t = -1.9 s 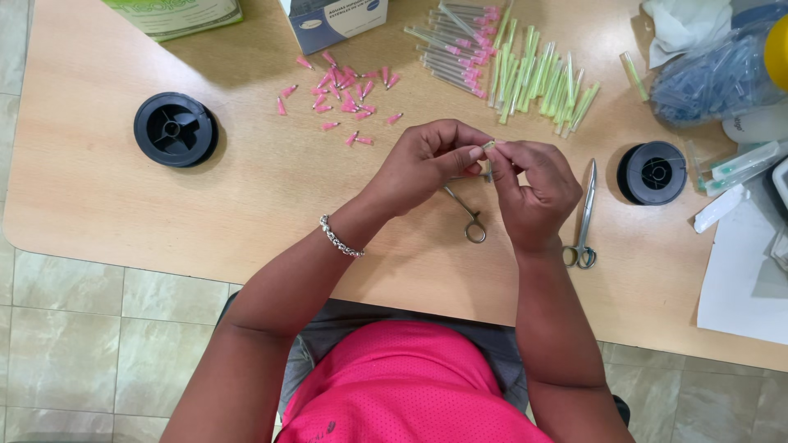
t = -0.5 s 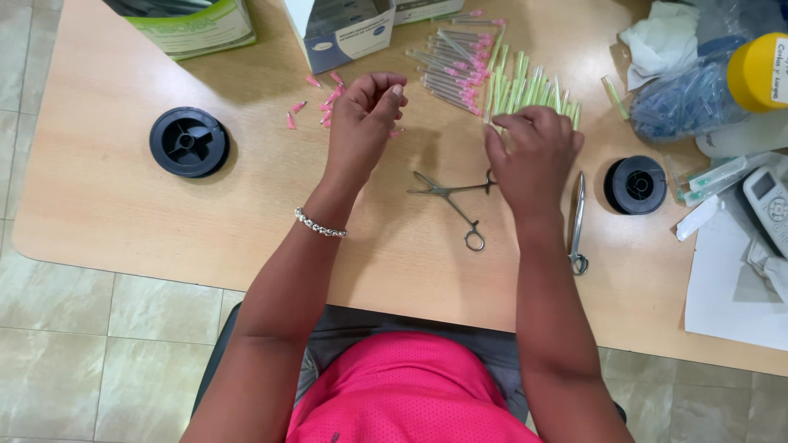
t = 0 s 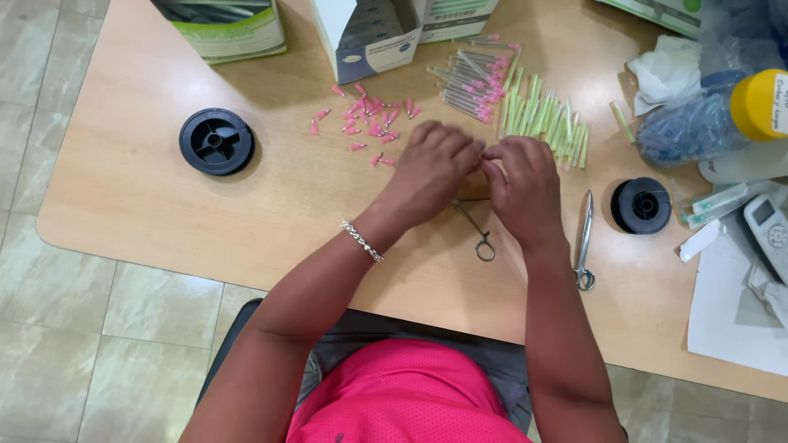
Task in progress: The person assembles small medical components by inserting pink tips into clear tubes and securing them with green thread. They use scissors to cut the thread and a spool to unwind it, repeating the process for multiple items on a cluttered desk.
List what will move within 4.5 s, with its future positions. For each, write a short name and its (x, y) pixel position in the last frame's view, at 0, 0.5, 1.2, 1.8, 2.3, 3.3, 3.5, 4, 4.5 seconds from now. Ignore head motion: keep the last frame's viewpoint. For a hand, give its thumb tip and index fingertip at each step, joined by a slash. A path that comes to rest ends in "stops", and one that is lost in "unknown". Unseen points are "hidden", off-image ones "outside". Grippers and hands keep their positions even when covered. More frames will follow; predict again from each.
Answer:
black spool of green thread: (642, 206) (642, 206) (642, 206) (642, 206) (645, 195) (523, 173) (535, 171) (497, 186) (495, 200)
needle with pink hub: hidden (495, 174) (560, 136) (477, 169) stops
left hand: (477, 163)/(479, 150) (481, 183)/(481, 186) (471, 164)/(479, 161) (456, 145)/(452, 147) (461, 153)/(459, 145) (498, 167)/(502, 161) (477, 142)/(481, 145) (483, 146)/(481, 130) (477, 138)/(480, 123)
right hand: (480, 159)/(489, 155) (500, 170)/(502, 183) (587, 147)/(592, 154) (516, 173)/(522, 164) (618, 196)/(688, 178) (494, 203)/(551, 140) (504, 195)/(562, 140) (479, 215)/(514, 155) (472, 236)/(520, 151)

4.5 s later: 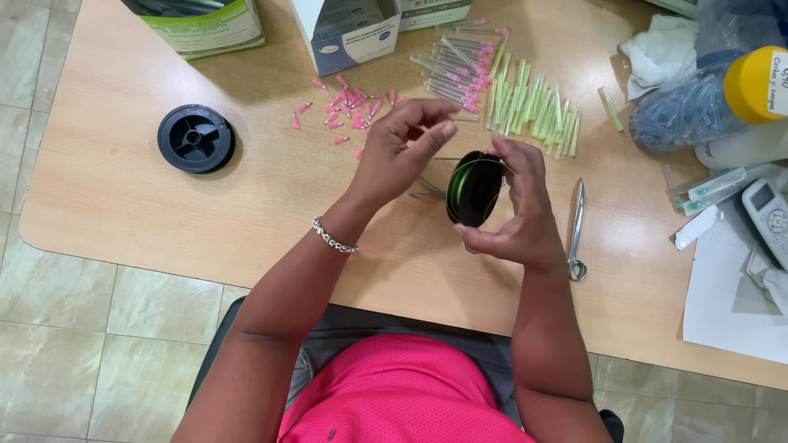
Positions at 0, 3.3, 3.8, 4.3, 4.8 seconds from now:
black spool of green thread: (475, 190) (645, 153) (660, 216) (633, 192) (618, 185)
left hand: (455, 126)/(458, 110) (96, 66)/(33, 12) (596, 221)/(601, 215) (596, 196)/(595, 197) (590, 190)/(587, 194)
right hand: (454, 227)/(500, 138) (605, 159)/(658, 154) (624, 211)/(677, 214) (624, 193)/(658, 204) (599, 251)/(625, 242)

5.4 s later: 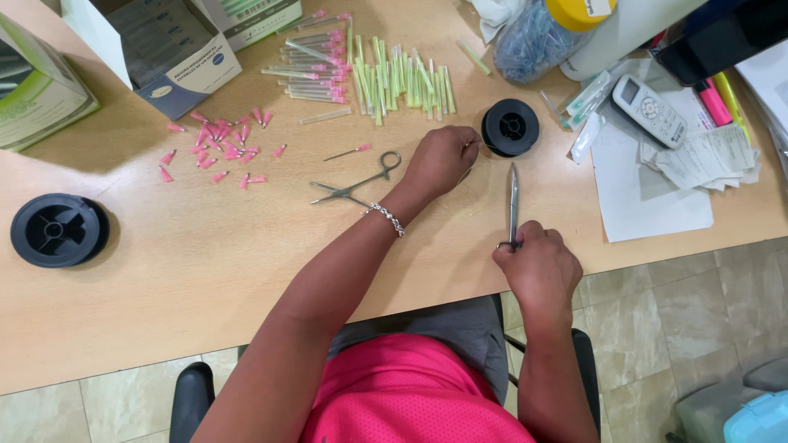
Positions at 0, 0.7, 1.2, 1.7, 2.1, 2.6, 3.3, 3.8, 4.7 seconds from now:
steel scissors: (513, 212) (517, 204) (493, 193) (494, 182) (513, 189) (495, 189) (502, 190) stops
needle with pink hub: (348, 153) (348, 153) (348, 153) (348, 153) (348, 153) hidden hidden hidden (331, 126)
length of green thread: hidden hidden hidden hidden (471, 197) (443, 129) (370, 135) (416, 174) (363, 160)
left hand: (476, 145)/(476, 147) (475, 145)/(478, 148) (473, 145)/(478, 146) (471, 146)/(475, 146) (475, 146)/(479, 142) (423, 113)/(425, 103) (361, 134)/(356, 124) (353, 146)/(353, 148) (303, 111)/(303, 111)
right hand: (506, 248)/(520, 245) (526, 235)/(531, 224) (500, 205)/(485, 229) (495, 192)/(488, 216) (488, 232)/(507, 209) (506, 226)/(516, 189) (385, 133)/(385, 127) (429, 110)/(431, 111) (367, 143)/(370, 138)

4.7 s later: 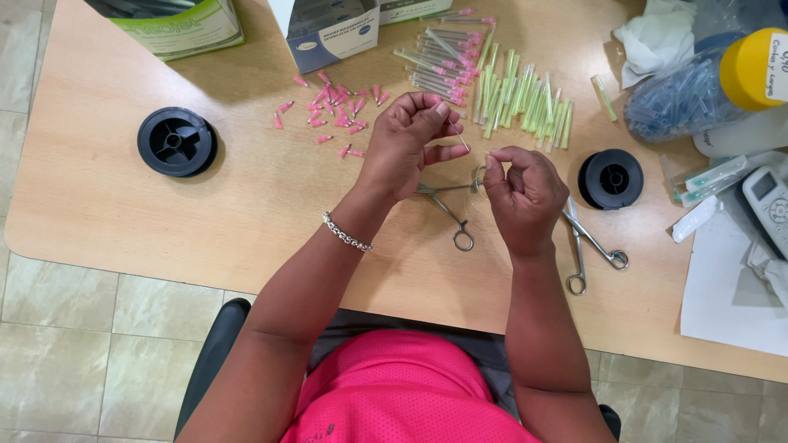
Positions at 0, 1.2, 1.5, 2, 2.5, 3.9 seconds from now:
left hand: (442, 104)/(439, 104) (450, 109)/(444, 100) (449, 110)/(444, 101) (442, 105)/(435, 99) (450, 114)/(444, 108) (456, 119)/(439, 99)
right hand: (492, 155)/(498, 151) (479, 161)/(483, 161) (473, 161)/(479, 160) (476, 167)/(493, 152) (473, 159)/(493, 156) (460, 166)/(502, 148)

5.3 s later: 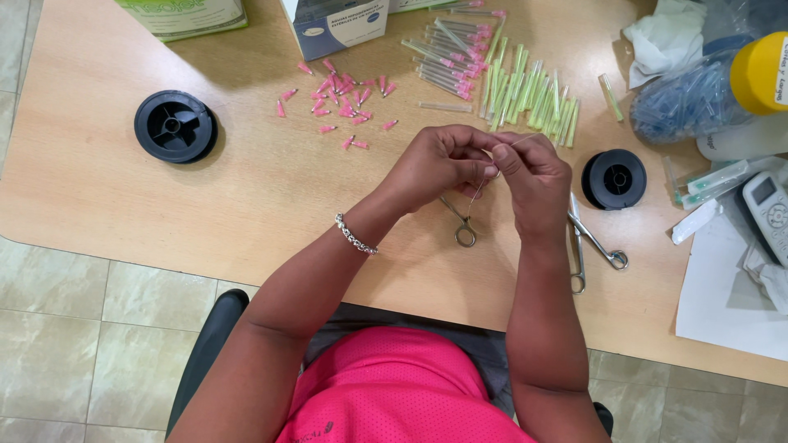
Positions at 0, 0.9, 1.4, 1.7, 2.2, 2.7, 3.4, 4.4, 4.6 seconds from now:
needle with pink hub: (481, 182) (486, 174) (487, 174) (487, 173) (490, 175) (483, 179) (515, 105) (482, 130) (485, 132)
length of green thread: (495, 156) (590, 156) (509, 142) (521, 140) (546, 148) (544, 147) hidden (497, 85) (499, 89)
left hand: (496, 172)/(499, 148) (495, 173)/(497, 150) (496, 173)/(498, 152) (494, 172)/(496, 150) (494, 174)/(500, 154) (494, 174)/(496, 153) (518, 101)/(515, 86) (485, 127)/(482, 110) (487, 128)/(485, 111)
right hand: (495, 145)/(497, 139) (519, 141)/(533, 133) (504, 146)/(528, 127) (551, 125)/(585, 114) (502, 155)/(543, 116) (506, 163)/(555, 108) outside outside outside

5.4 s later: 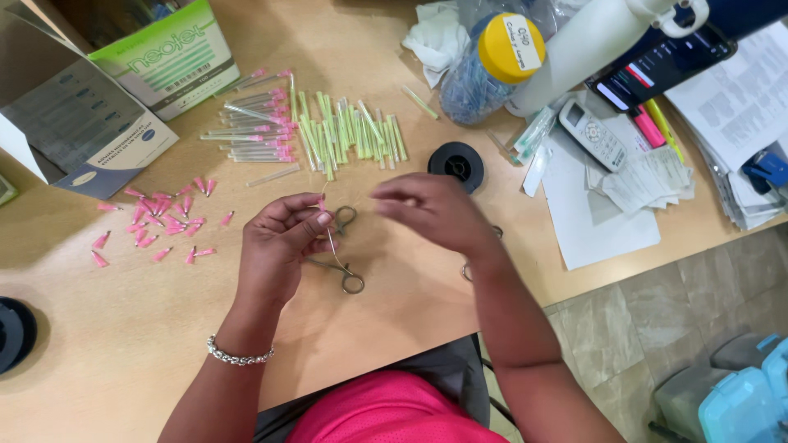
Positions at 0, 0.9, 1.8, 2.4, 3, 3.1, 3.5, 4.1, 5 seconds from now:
steel forceps: (339, 256) (339, 256) (339, 256) (339, 256) (316, 259) (326, 257) (364, 241) (312, 199) (326, 203)
needle with pink hub: (327, 226) (338, 218) (336, 227) (334, 228) (224, 191) (232, 188) (239, 181) (274, 175) (291, 175)
length of green thread: (326, 182) hidden (339, 192) (337, 194) (147, 160) (145, 167) (158, 170) (192, 156) (207, 171)
left hand: (327, 217)/(319, 198) (337, 220)/(334, 199) (338, 226)/(334, 206) (338, 229)/(334, 208) (199, 191)/(186, 191) (210, 193)/(192, 192) (223, 192)/(205, 193) (253, 188)/(242, 187) (262, 189)/(268, 186)
right hand: (375, 207)/(370, 196) (339, 190)/(342, 189) (344, 171)/(347, 173) (344, 170)/(345, 170) (340, 290)/(322, 249) (350, 287)/(334, 252) (354, 296)/(359, 268) (286, 268)/(298, 254) (304, 266)/(312, 253)

